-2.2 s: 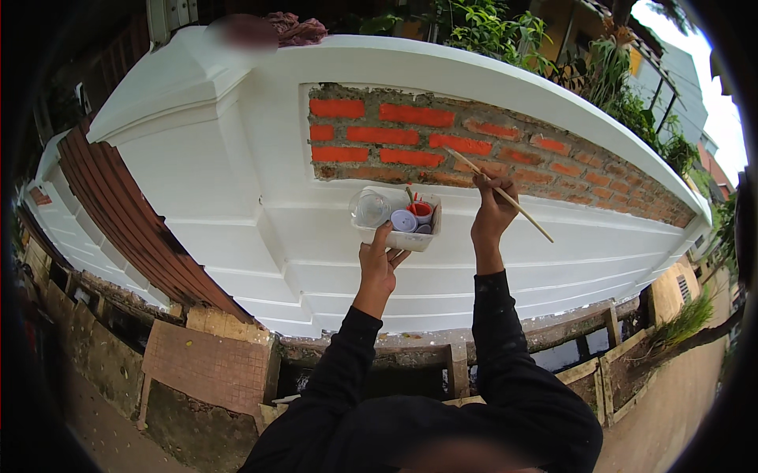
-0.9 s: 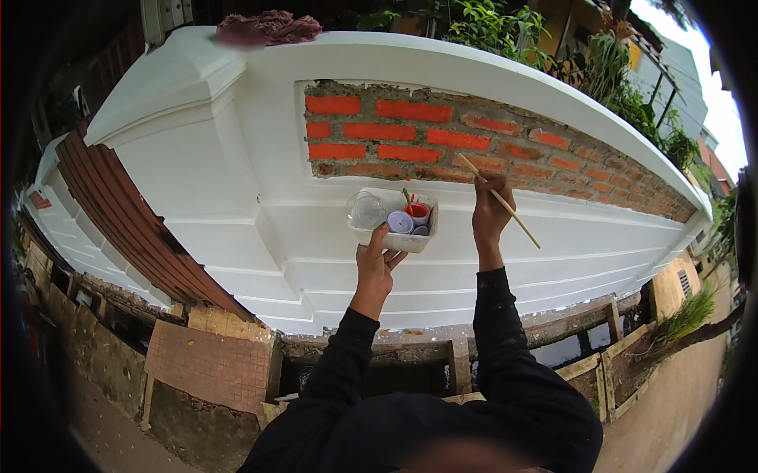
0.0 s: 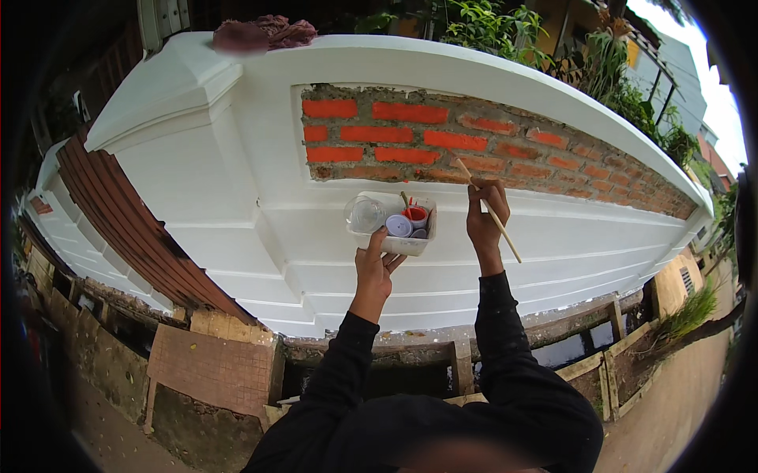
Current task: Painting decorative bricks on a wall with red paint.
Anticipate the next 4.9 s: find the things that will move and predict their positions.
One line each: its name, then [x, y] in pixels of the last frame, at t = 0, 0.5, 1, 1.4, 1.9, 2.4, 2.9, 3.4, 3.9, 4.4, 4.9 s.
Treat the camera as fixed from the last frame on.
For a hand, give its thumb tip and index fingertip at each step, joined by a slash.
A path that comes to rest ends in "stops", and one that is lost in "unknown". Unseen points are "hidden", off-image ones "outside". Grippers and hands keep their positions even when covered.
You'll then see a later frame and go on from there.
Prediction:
long wooden paintbrush: [486, 205] [484, 207] [487, 203] [492, 203] [502, 204] [479, 199] [500, 204] [510, 262] [532, 290] [510, 218] [485, 218]
white plastic tub with paint cups: [392, 223] [393, 225] [395, 225] [396, 226] [389, 229] [390, 230] [384, 234] [380, 267] [379, 325] [372, 339] [365, 337]
left hand: [383, 230]/[385, 228] [385, 231]/[386, 230] [387, 232]/[389, 232] [387, 232]/[388, 232] [379, 237]/[382, 236] [380, 238]/[383, 237] [375, 242]/[377, 240] [365, 282]/[372, 275] [362, 339]/[372, 329] [352, 353]/[363, 345] [347, 352]/[356, 341]
right hand: [472, 188]/[477, 197] [468, 190]/[473, 199] [476, 186]/[479, 195] [482, 186]/[486, 196] [494, 188]/[495, 197] [468, 181]/[472, 192] [491, 185]/[493, 196] [508, 256]/[513, 260] [532, 282]/[534, 286] [503, 204]/[506, 199] [477, 200]/[478, 195]

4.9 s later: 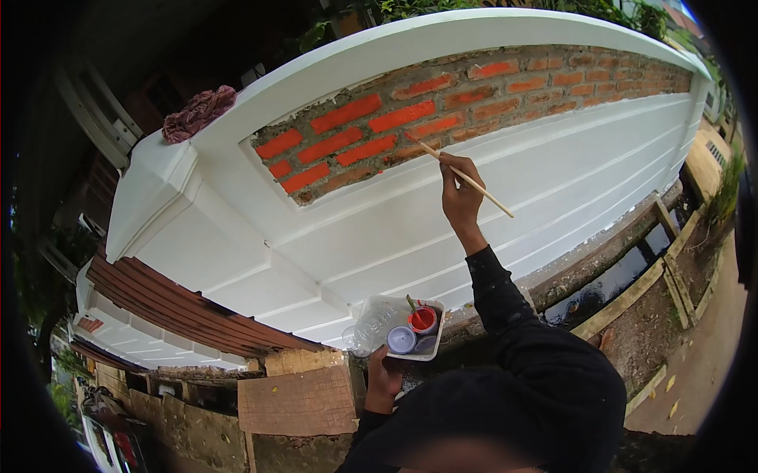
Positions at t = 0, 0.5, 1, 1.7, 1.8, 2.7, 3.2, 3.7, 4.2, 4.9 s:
long wooden paintbrush: [462, 175] [500, 145] [466, 170] [546, 145] [544, 144] [541, 142] [549, 147] [513, 136] [499, 142] [495, 143]
white plastic tub with paint cups: [398, 328] [396, 330] [392, 334] [398, 331] [399, 331] [415, 323] [415, 324] [404, 329] stops
left hand: [384, 346]/[392, 334] [382, 349]/[388, 335] [381, 353]/[385, 338] [384, 351]/[391, 336] [385, 350]/[392, 335] [398, 340]/[408, 328] [401, 343]/[407, 328] [390, 350]/[396, 335] [388, 350]/[394, 336] [384, 345]/[396, 332]
right hand: [446, 161]/[445, 156] [483, 136]/[484, 134] [457, 154]/[460, 152] [538, 132]/[540, 136] [538, 130]/[540, 134] [531, 130]/[534, 136] [541, 133]/[546, 139] [499, 121]/[504, 126] [489, 126]/[495, 131] [484, 131]/[489, 135]

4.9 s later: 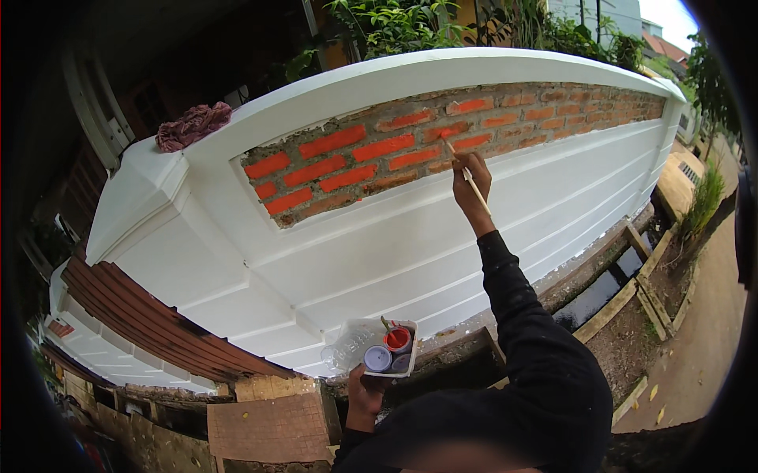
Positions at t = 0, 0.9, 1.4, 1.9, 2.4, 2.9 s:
long wooden paintbrush: [467, 174] [474, 291] [425, 308] [391, 335] [397, 333] [421, 321]
white plastic tub with paint cups: [375, 348] [358, 356] [343, 359] [345, 360] stops
left hand: [361, 365]/[371, 354] [342, 373]/[353, 363] [331, 376]/[338, 367] [335, 379]/[334, 362] stops
right hand: [457, 164]/[462, 167] [463, 286]/[468, 285] [415, 306]/[419, 302] [370, 346]/[371, 343] [375, 346]/[379, 342] [406, 323]/[414, 321]

